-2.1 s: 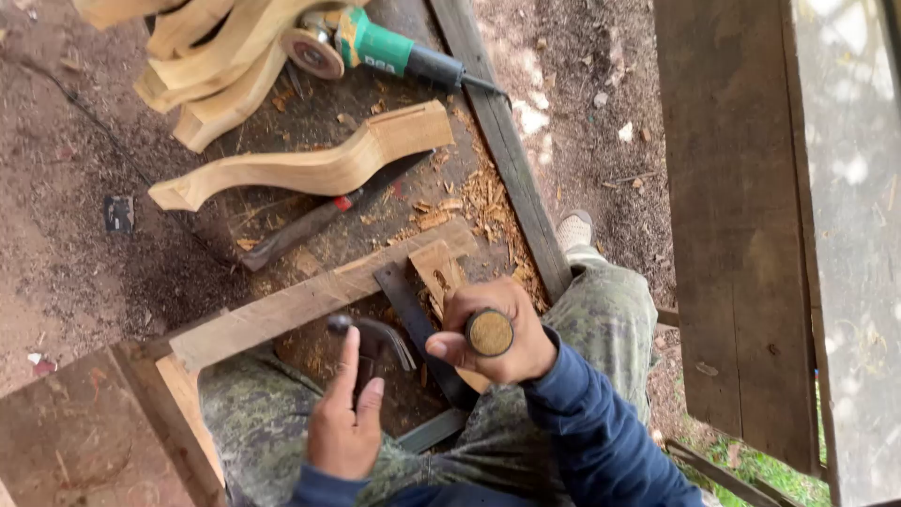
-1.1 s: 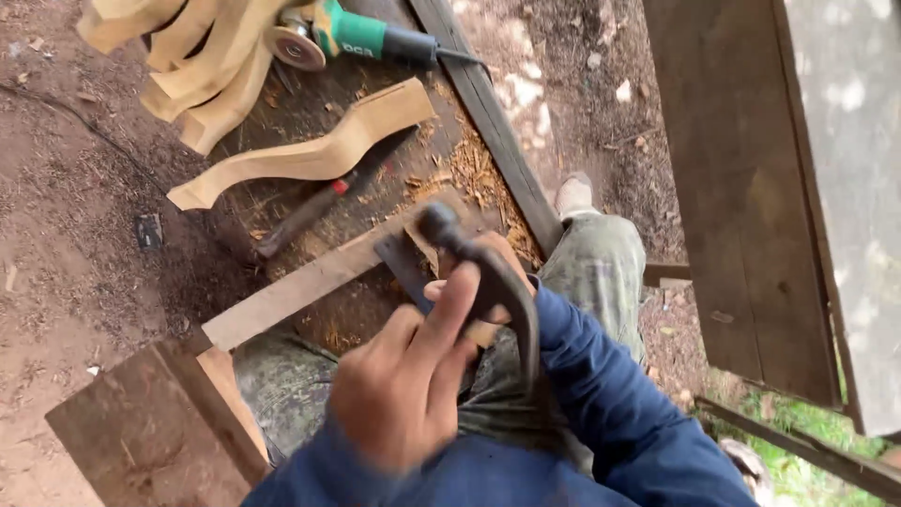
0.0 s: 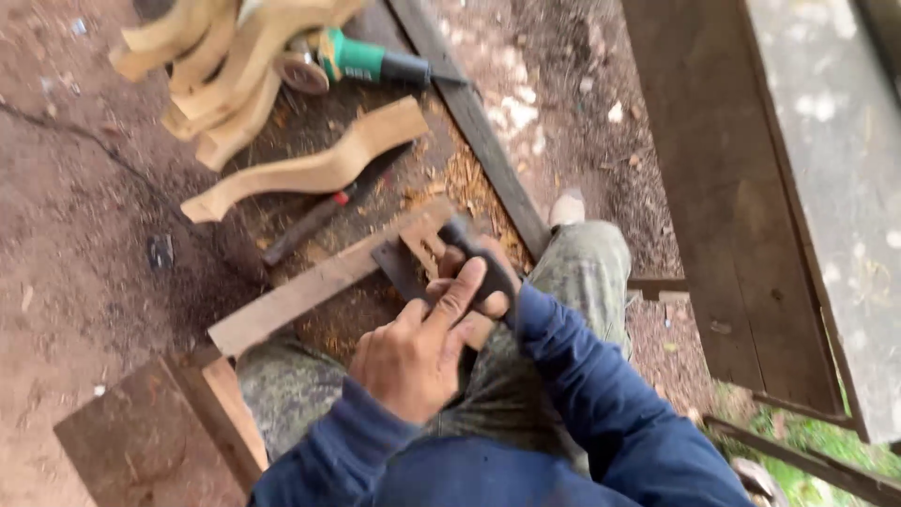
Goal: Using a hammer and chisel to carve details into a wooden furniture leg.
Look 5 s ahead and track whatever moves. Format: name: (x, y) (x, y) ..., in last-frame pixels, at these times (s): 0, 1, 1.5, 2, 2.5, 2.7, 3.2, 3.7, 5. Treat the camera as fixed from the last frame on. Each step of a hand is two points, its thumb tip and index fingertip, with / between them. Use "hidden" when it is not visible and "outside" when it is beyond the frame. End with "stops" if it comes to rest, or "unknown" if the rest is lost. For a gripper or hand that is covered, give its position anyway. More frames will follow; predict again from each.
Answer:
claw hammer: (476, 275) (365, 341) (387, 334) (391, 333) (386, 328) (362, 258) (466, 246) (454, 268) (380, 329)
wooden-handled chisel with metal ring: (472, 289) (424, 215) (481, 259) (488, 225) (480, 242) (478, 242) (470, 266) hidden (495, 173)
left hand: (467, 328)/(476, 260) (372, 362)/(345, 327) (396, 359)/(375, 320) (398, 362)/(377, 320) (390, 350)/(371, 320) (360, 302)/(335, 242) (455, 305)/(464, 236) (445, 321)/(437, 251) (392, 360)/(366, 318)
right hand: (469, 255)/(455, 251) (381, 219)/(411, 228) (427, 270)/(458, 264) (447, 238)/(471, 240) (435, 243)/(456, 248) (431, 244)/(455, 251) (454, 249)/(455, 237) (448, 286)/(432, 263) (516, 169)/(501, 149)

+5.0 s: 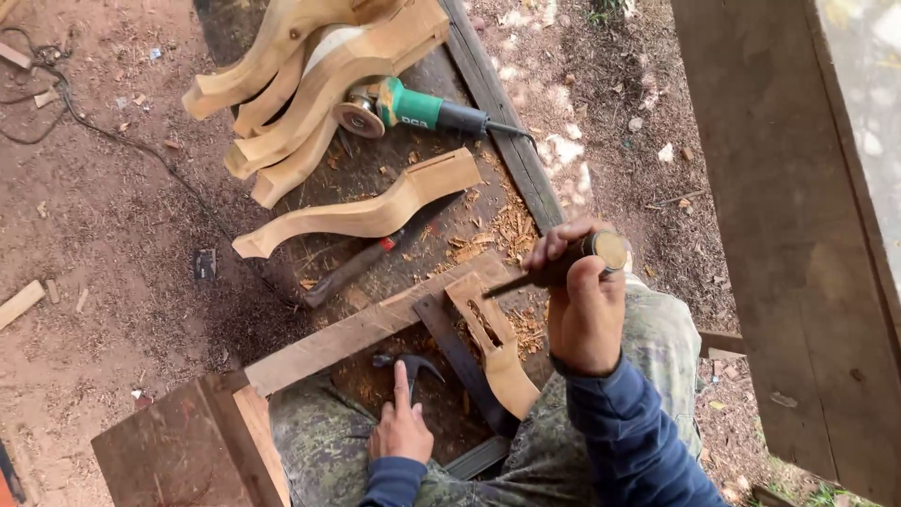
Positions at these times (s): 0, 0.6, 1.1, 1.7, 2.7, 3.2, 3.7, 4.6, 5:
claw hammer: (407, 372) (416, 369) (417, 368) (417, 367) (425, 373) (453, 416) (458, 406) (486, 354) (527, 355)
wooden-handled chisel with metal ring: (560, 266) (497, 358) (481, 335) (490, 329) (503, 335) (501, 337) (489, 328) (483, 288) (480, 274)
left hand: (417, 406)/(394, 359) (427, 404)/(402, 357) (429, 406)/(401, 360) (428, 405)/(401, 359) (433, 414)/(404, 370) (459, 458)/(439, 411) unknown
right hand: (588, 272)/(566, 235) (474, 417)/(497, 404) (480, 395)/(476, 403) (497, 381)/(492, 393) (477, 373)/(498, 366) (475, 369)/(498, 361) (470, 351)/(493, 347) (472, 315)/(491, 314) (455, 307)/(459, 254)

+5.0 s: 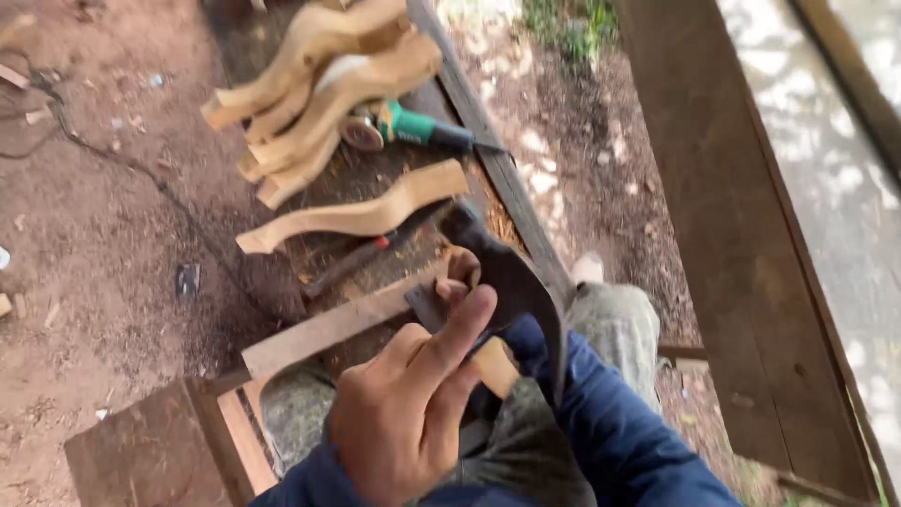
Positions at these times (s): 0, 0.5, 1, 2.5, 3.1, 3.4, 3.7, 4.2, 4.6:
claw hammer: (504, 296) (489, 292) (492, 317) (401, 380) (404, 376) (402, 381) (405, 380) (404, 389) (405, 390)
wooden-handled chisel with metal ring: (465, 270) hidden hidden (479, 275) (513, 329) (534, 309) (526, 307) (445, 338) (456, 320)
left hand: (475, 367)/(480, 297) (470, 360)/(475, 295) (472, 372)/(480, 311) (405, 424)/(387, 383) (412, 420)/(395, 375) (410, 422)/(391, 378) (413, 420)/(393, 377) (415, 434)/(397, 391) (414, 433)/(395, 389)
right hand: (442, 299)/(446, 254) (445, 307)/(451, 297) (451, 309)/(442, 286) (431, 281)/(450, 287) (480, 333)/(497, 341) (534, 331)/(542, 323) (527, 332)/(538, 324) (414, 373)/(419, 375) (418, 354)/(426, 354)

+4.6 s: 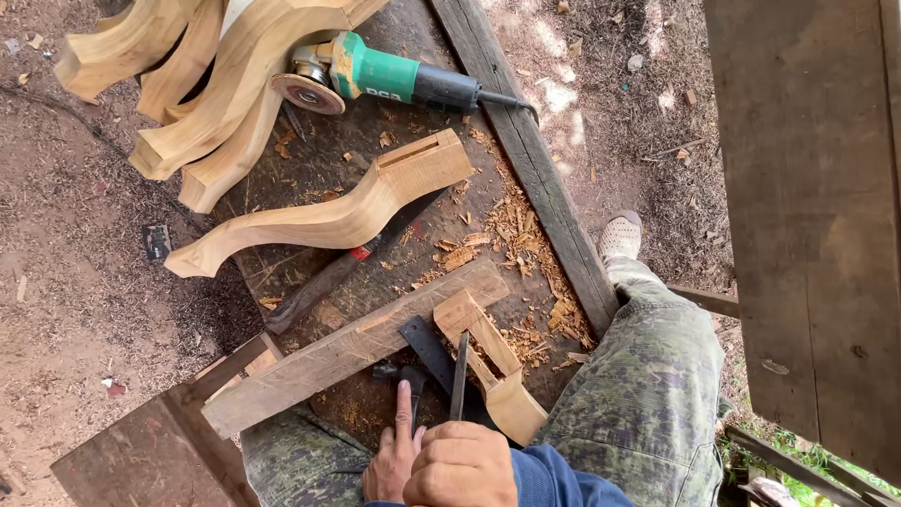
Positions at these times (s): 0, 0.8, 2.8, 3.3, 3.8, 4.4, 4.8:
claw hammer: (411, 384) (411, 387) hidden (472, 469) outside outside outside
wooden-handled chisel with metal ring: (458, 420) (461, 423) (494, 460) (500, 450) (507, 440) (472, 393) (507, 371)
right hand: (403, 495)/(415, 490) outside/(426, 500) outside/(462, 497) (440, 485)/(452, 441) (476, 497)/(489, 448) (459, 453)/(470, 415) (445, 404)/(451, 365)

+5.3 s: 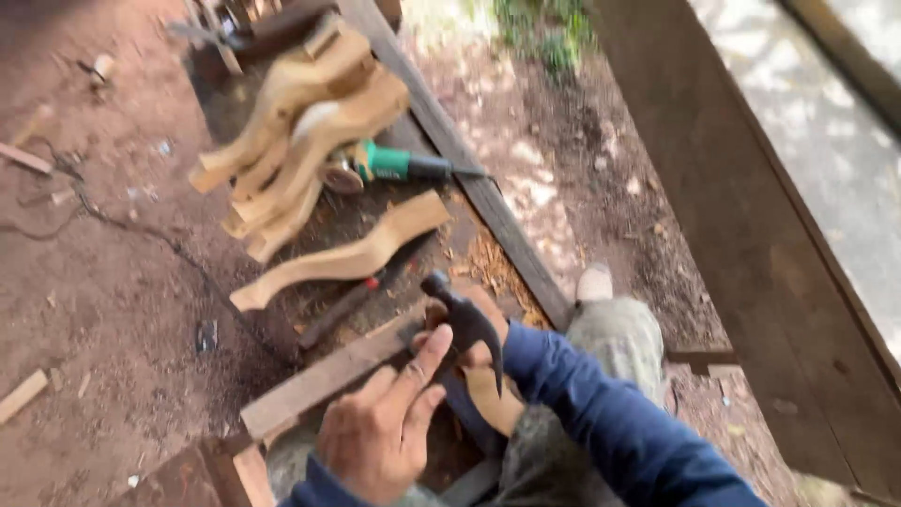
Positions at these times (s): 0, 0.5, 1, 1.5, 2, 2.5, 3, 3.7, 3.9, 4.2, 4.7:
claw hammer: (459, 331) (473, 341) (451, 315) (402, 419) (404, 387) (411, 390) (370, 393) (413, 465) stops
wooden-handled chisel with metal ring: hidden hidden hidden (499, 366) (449, 332) (494, 356) (445, 384) (403, 427) (404, 361) (405, 282) (400, 295)
left hand: (440, 390)/(443, 329) (445, 395)/(441, 328) (432, 376)/(427, 316) (411, 441)/(390, 414) (416, 420)/(388, 379) (425, 424)/(395, 383) (387, 426)/(357, 386) (405, 429)/(420, 420) (385, 335)/(384, 318) (386, 287)/(382, 283) (391, 298)/(381, 301)
right hand: (451, 346)/(439, 313) (427, 337)/(431, 310) (430, 334)/(433, 311) (471, 391)/(489, 382) (421, 351)/(445, 331) (471, 393)/(496, 377) (460, 473)/(459, 444) outside (666, 485)/(675, 463) outside outside/(685, 506)

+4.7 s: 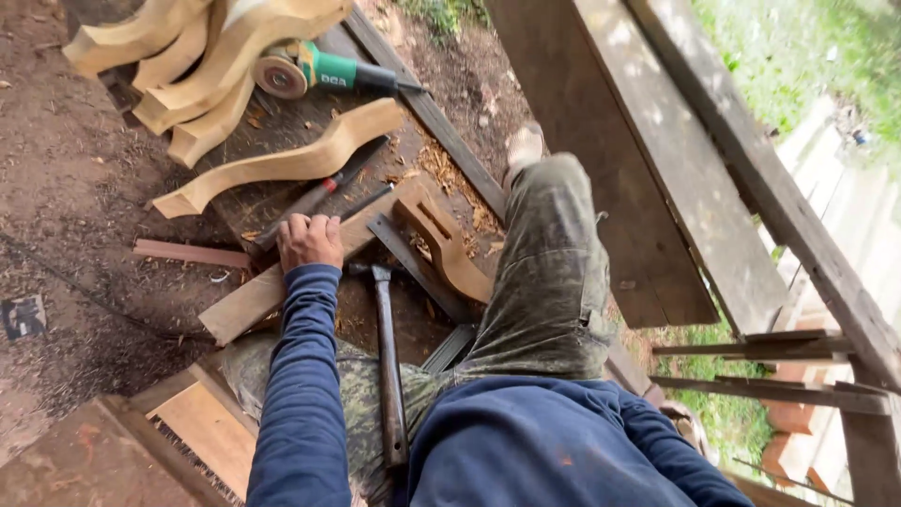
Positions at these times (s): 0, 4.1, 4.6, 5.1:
claw hammer: (387, 352) hidden (471, 218) (498, 185)
wooden-handled chisel with metal ring: (345, 215) (442, 158) hidden hidden
chisel with worn dark wooden handle: hidden (460, 203) (466, 197) (465, 180)
right hand: (600, 371)/(598, 368) (463, 239)/(455, 194) (463, 220)/(447, 183) (461, 215)/(438, 189)

